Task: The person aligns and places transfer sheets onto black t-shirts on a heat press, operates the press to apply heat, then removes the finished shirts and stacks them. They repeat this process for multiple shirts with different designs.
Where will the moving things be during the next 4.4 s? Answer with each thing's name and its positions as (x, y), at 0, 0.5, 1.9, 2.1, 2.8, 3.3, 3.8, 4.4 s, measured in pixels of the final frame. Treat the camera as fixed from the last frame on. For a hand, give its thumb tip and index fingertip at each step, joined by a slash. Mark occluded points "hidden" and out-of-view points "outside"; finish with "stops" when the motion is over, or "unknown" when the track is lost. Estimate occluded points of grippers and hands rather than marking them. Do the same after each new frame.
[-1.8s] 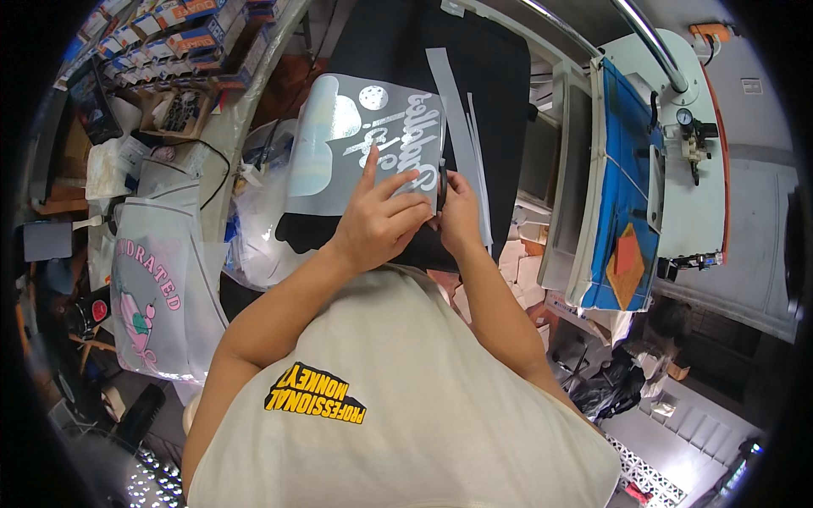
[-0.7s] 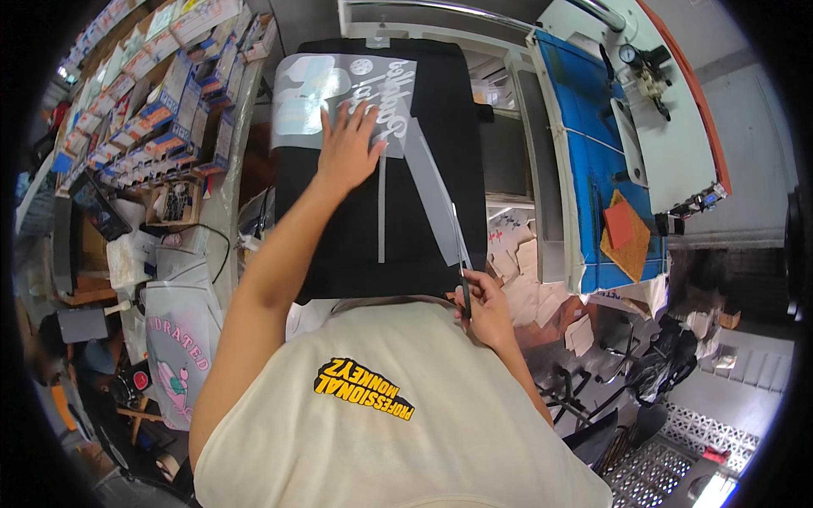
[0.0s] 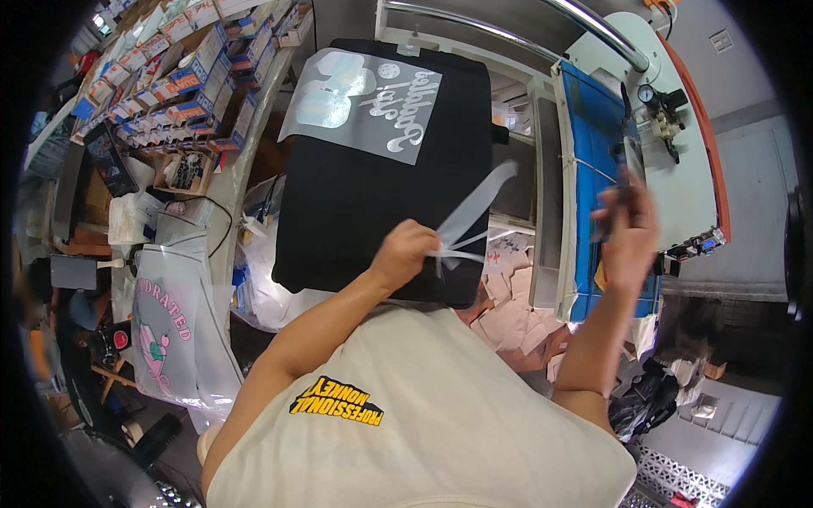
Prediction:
"Paddles Up!" transfer sheet: (360, 104) (360, 104) (402, 163) (393, 167) (394, 156) stops
left hand: (418, 247)/(430, 246) (266, 286)/(254, 292) (344, 151)/(340, 138) (344, 220)/(342, 194) (338, 222)/(337, 202) (300, 214)/(295, 207) (298, 214)/(298, 217) (283, 209)/(286, 222)
right hand: (617, 196)/(626, 171) (743, 196)/(742, 195) (441, 156)/(449, 149) (456, 179)/(472, 168) (454, 229)/(461, 216) (498, 236)/(505, 234) (498, 236)/(507, 240) (481, 240)/(490, 248)

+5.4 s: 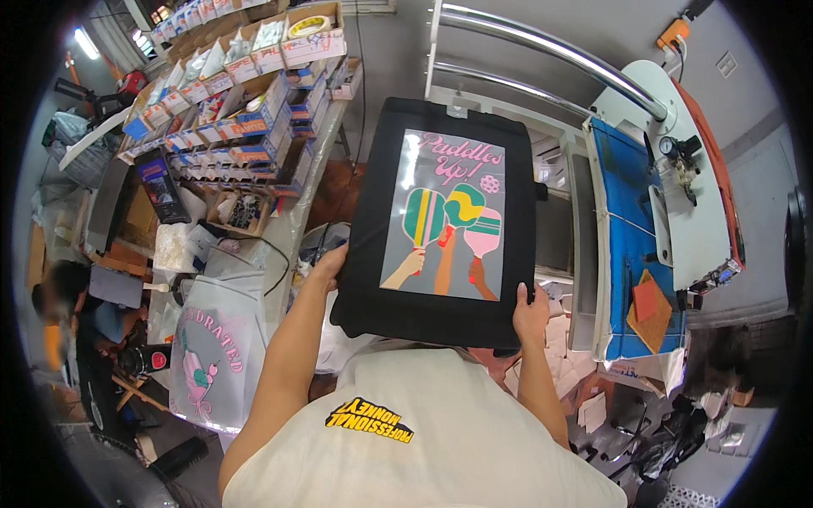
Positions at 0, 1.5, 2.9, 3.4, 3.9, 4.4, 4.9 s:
left hand: (350, 238)/(362, 249) (389, 279)/(393, 264) (335, 229)/(343, 236) (294, 274)/(302, 269) (324, 265)/(324, 253) (382, 277)/(382, 263) (370, 250)/(368, 238)
right hand: (524, 285)/(533, 283) (487, 292)/(495, 274) (537, 270)/(523, 281) (562, 308)/(556, 302) (539, 303)/(544, 296) (496, 293)/(499, 280) (531, 277)/(536, 271)

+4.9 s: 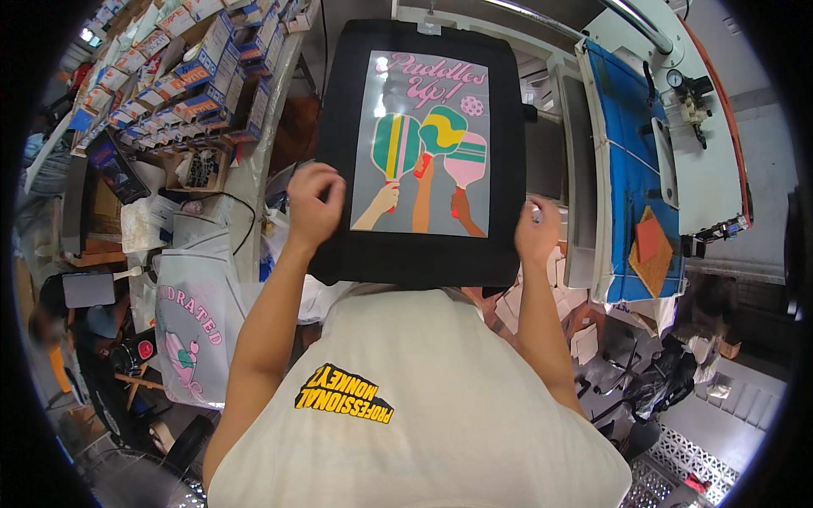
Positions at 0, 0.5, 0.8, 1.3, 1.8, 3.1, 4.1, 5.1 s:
left hand: (338, 186)/(335, 174) (274, 213)/(278, 207) (261, 220)/(269, 206) (275, 220)/(281, 210) (305, 103)/(330, 111) (244, 74)/(266, 64) (279, 95)/(290, 104) (358, 216)/(358, 201)
right hand: (522, 207)/(526, 200) (550, 241)/(544, 235) (553, 251)/(550, 243) (542, 253)/(540, 251) (537, 123)/(511, 128) (579, 120)/(566, 108) (545, 125)/(540, 124) (478, 220)/(485, 204)

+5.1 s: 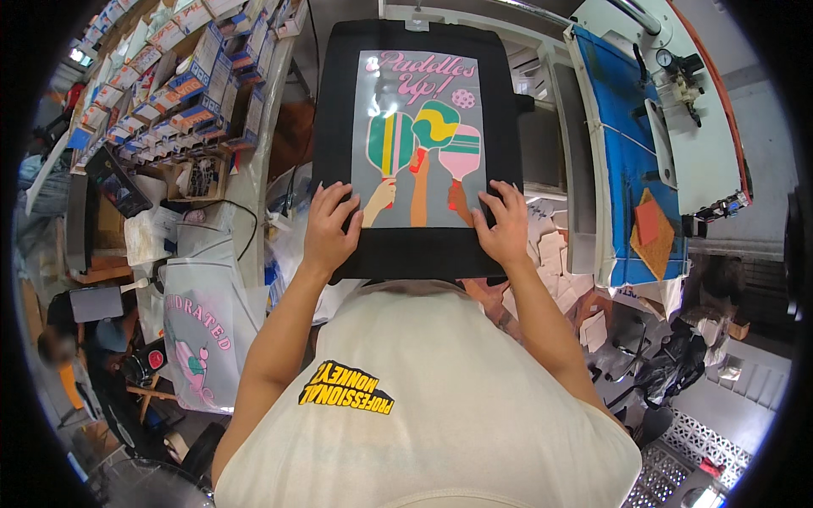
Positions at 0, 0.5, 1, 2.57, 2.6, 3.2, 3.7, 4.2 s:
heat press head with blue platen: (658, 146) (658, 146) (658, 146) (657, 151) (657, 143) (631, 129) (542, 105) (421, 112)
right hand: (478, 211)/(483, 195) (478, 211)/(483, 194) (496, 194)/(503, 181) (685, 209)/(690, 214) (683, 207)/(689, 212) (647, 194)/(662, 201) (532, 185)/(629, 150) (430, 154)/(505, 106)

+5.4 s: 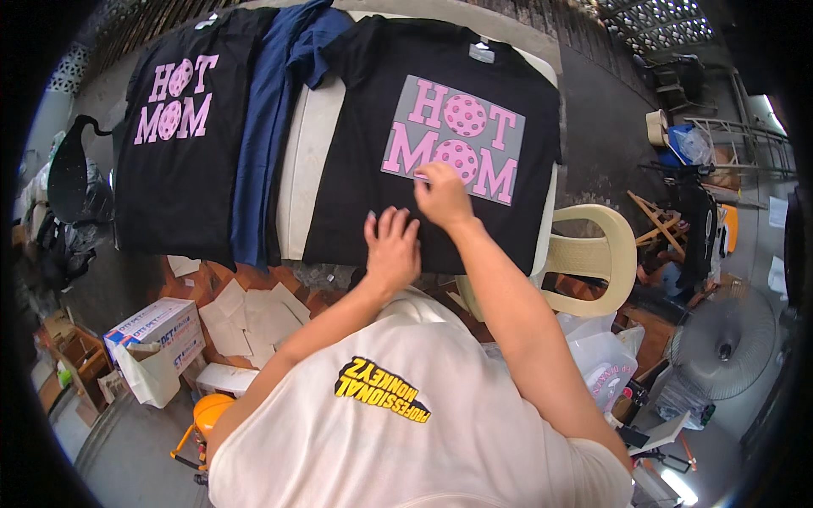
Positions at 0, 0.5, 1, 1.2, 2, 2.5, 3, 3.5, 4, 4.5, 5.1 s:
black "HOT MOM" t-shirt: (445, 150) (445, 150) (445, 150) (424, 160) (541, 312) (467, 397) (372, 486) outside (324, 504) (325, 507) outside
clear "HOT MOM" carrier film: (453, 140) (452, 136) (600, 257) (579, 352) hidden hidden hidden hidden hidden hidden hidden
left hand: (416, 244)/(414, 218) (369, 191)/(374, 170) (355, 169)/(363, 156) (377, 68)/(368, 56) (499, 349)/(504, 336) (480, 335)/(492, 333) (446, 441)/(448, 448) outside outside outside (382, 463)/(378, 453)
right hand: (424, 182)/(421, 172) (411, 158)/(405, 140) (611, 311)/(614, 310) (539, 398)/(541, 399) (469, 376)/(479, 379) (439, 427)/(447, 424) (279, 482)/(287, 485) outside outside outside/(279, 500) (242, 466)/(236, 452)

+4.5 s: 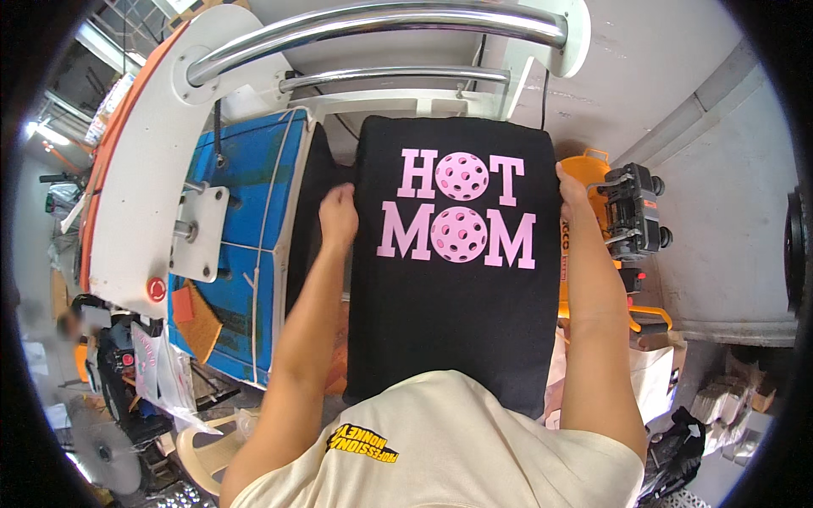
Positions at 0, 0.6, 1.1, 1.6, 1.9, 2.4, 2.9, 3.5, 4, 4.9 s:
black t-shirt for the paddle design: (269, 301) (269, 301) (269, 301) (269, 301) (269, 301) (269, 301) (269, 301) (269, 301) (245, 254) outside
heat press head with blue platen: (197, 229) (197, 229) (197, 229) (197, 229) (192, 238) (228, 248) (394, 185) (480, 216) (440, 247) hidden
black "HOT MOM" t-shirt: (457, 241) (444, 292) (399, 324) (399, 324) (399, 324) (399, 324) (399, 324) (399, 324) (399, 324) hidden
left hand: (353, 186)/(353, 183) (340, 359)/(349, 356) (352, 393)/(350, 383) (334, 462)/(338, 458) (370, 464)/(374, 462) (299, 424)/(301, 423) (256, 363)/(261, 368) (227, 321)/(246, 321) (190, 306)/(193, 304) outside
right hand: (563, 162)/(556, 172) (561, 346)/(562, 346) (525, 371)/(533, 366) (165, 304)/(155, 291) (164, 293)/(165, 271) (208, 333)/(205, 314) (436, 331)/(521, 346) (578, 334)/(636, 329) (343, 334)/(368, 317) (84, 438)/(81, 433)

